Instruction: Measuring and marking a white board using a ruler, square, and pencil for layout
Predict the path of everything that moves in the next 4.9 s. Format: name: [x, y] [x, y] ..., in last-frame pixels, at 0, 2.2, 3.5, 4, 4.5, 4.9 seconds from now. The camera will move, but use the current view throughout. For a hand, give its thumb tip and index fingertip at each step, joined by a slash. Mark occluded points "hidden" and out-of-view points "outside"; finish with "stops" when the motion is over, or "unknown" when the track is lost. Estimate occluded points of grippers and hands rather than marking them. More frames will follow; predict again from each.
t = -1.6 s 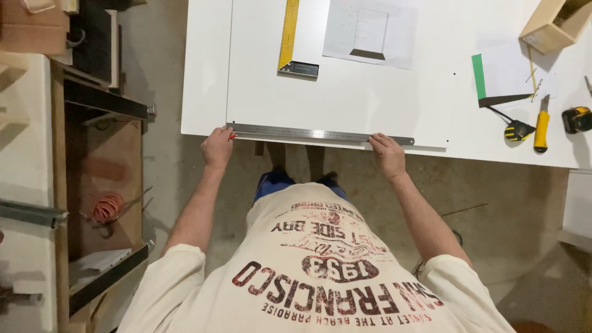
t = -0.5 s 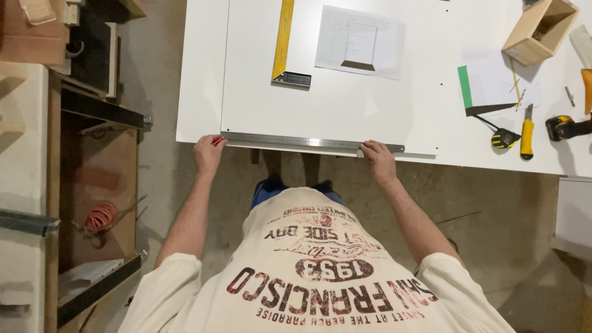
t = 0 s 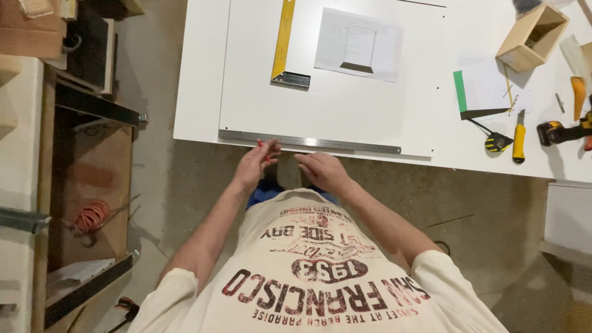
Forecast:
left hand: [266, 145]/[274, 140] [81, 47]/[85, 28] [77, 67]/[85, 47] unknown
right hand: [302, 164]/[296, 157] [500, 112]/[509, 86] [462, 80]/[461, 61] unknown

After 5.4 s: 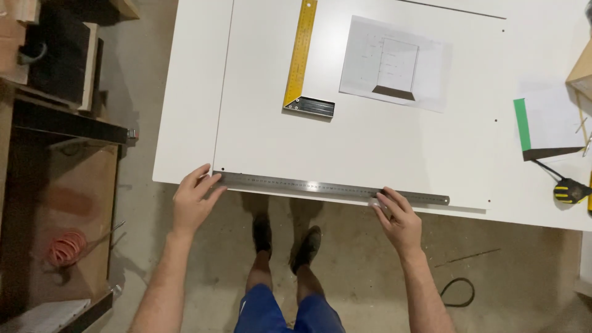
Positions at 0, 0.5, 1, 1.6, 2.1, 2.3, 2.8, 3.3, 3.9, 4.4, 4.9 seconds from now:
steel ruler: [330, 189] [331, 190] [330, 191] [332, 192] [321, 192] stops
right hand: [376, 205]/[378, 196] [381, 197]/[376, 194] [381, 197]/[376, 193] [381, 198]/[377, 194] [381, 198]/[386, 191] [389, 200]/[395, 192] stops

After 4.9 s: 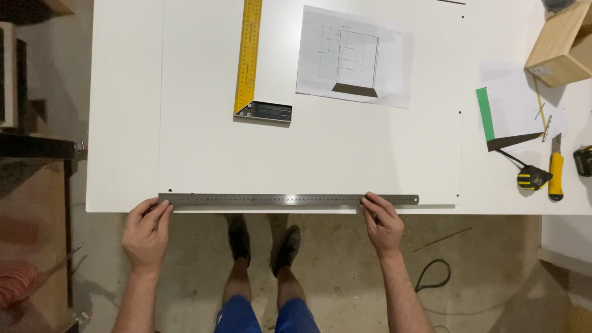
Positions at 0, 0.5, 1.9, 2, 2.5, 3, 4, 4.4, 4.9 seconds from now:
steel ruler: [290, 199] [289, 200] [294, 198] [293, 199] [287, 198] [286, 194] [280, 190] stops
left hand: [169, 207]/[164, 202] [171, 208]/[167, 203] [211, 210]/[210, 205] [210, 207]/[208, 203] [210, 205]/[209, 201] [215, 199]/[212, 198] stops
right hand: [363, 207]/[363, 200] [363, 204]/[362, 202] [364, 203]/[363, 201] [364, 202]/[363, 200] [370, 202]/[369, 197] [271, 195]/[266, 207] [235, 190]/[237, 186] stops

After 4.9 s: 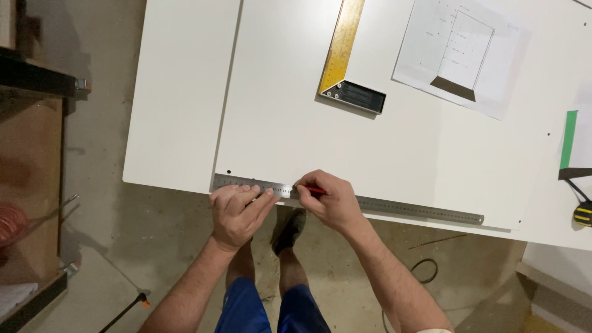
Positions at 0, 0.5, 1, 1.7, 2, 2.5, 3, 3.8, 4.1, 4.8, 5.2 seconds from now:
steel ruler: [356, 202] [357, 202] [357, 201] [352, 204] [353, 205] [344, 200] [347, 201] [352, 203] [352, 203] [368, 203] [369, 202]
red pencil: [314, 190] [315, 190] [315, 189] [415, 206] [430, 207] [429, 206] [430, 206] [430, 204] stops
left hand: [272, 194]/[271, 192] [272, 194]/[271, 192] [272, 194]/[271, 192] [270, 198]/[270, 196] [270, 199]/[271, 198] [266, 200]/[262, 194] [268, 198]/[265, 195] [268, 198]/[269, 196] [266, 200]/[267, 196] [372, 215]/[374, 214] [380, 211]/[381, 209]
right hand: [297, 187]/[299, 184] [297, 186]/[299, 184] [297, 186]/[299, 184] [399, 198]/[401, 197] [415, 202]/[418, 201] [416, 201]/[417, 203] [417, 200]/[418, 204] [418, 200]/[418, 203] [417, 199]/[418, 202] [415, 196]/[416, 195] [412, 195]/[414, 195]

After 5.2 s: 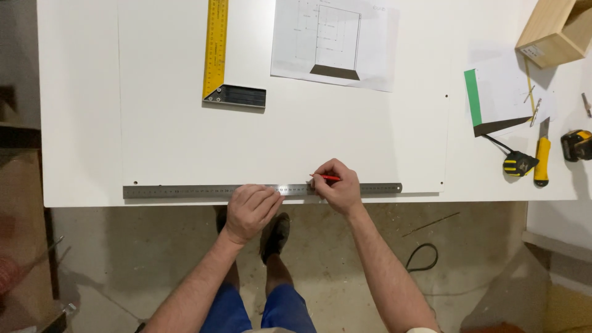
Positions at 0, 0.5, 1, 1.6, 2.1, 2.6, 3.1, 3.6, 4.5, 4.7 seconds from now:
red pencil: [328, 178] [308, 183] [296, 184] [294, 184] [295, 184] [298, 183] [334, 213] [384, 192] [388, 185] [399, 182]
right hand: [313, 176]/[314, 175] [294, 181]/[295, 178] [282, 185]/[282, 182] [280, 185]/[281, 182] [281, 184]/[282, 181] [284, 183]/[286, 181] [319, 207]/[321, 205] [374, 184]/[372, 182] [376, 181]/[376, 178] [390, 173]/[382, 170]

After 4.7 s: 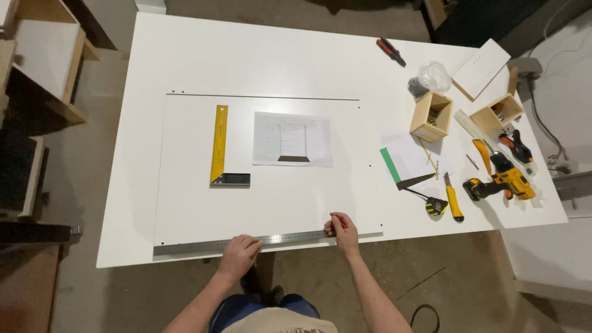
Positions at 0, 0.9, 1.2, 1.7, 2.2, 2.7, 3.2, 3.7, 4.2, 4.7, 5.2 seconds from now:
steel ruler: [256, 241] [296, 166] [305, 151] [310, 151] stops
red pencil: [341, 222] hidden hidden [388, 212] [330, 254] [367, 247] [364, 222] [373, 220] [382, 218] [391, 216] [393, 217]
yellow and black tape measure: [436, 206] [436, 206] [439, 205] [376, 212] [328, 275] [373, 263] [365, 236] [355, 233] [360, 230] [385, 227] [387, 227]
left hand: [260, 246]/[261, 244] [296, 172]/[300, 162] [303, 156]/[305, 148] [388, 207]/[381, 202] [324, 272]/[321, 272] [165, 265]/[164, 263] [157, 243]/[156, 243] [154, 244]/[155, 241] stops
right hand: [334, 217]/[329, 216] [413, 203]/[414, 199] [430, 200]/[448, 200] [377, 225]/[376, 193] [331, 285]/[319, 264] [375, 271]/[361, 255] [370, 245]/[360, 230] [370, 240]/[362, 227] [373, 238]/[365, 227] [395, 233]/[386, 223] [399, 235]/[389, 224]

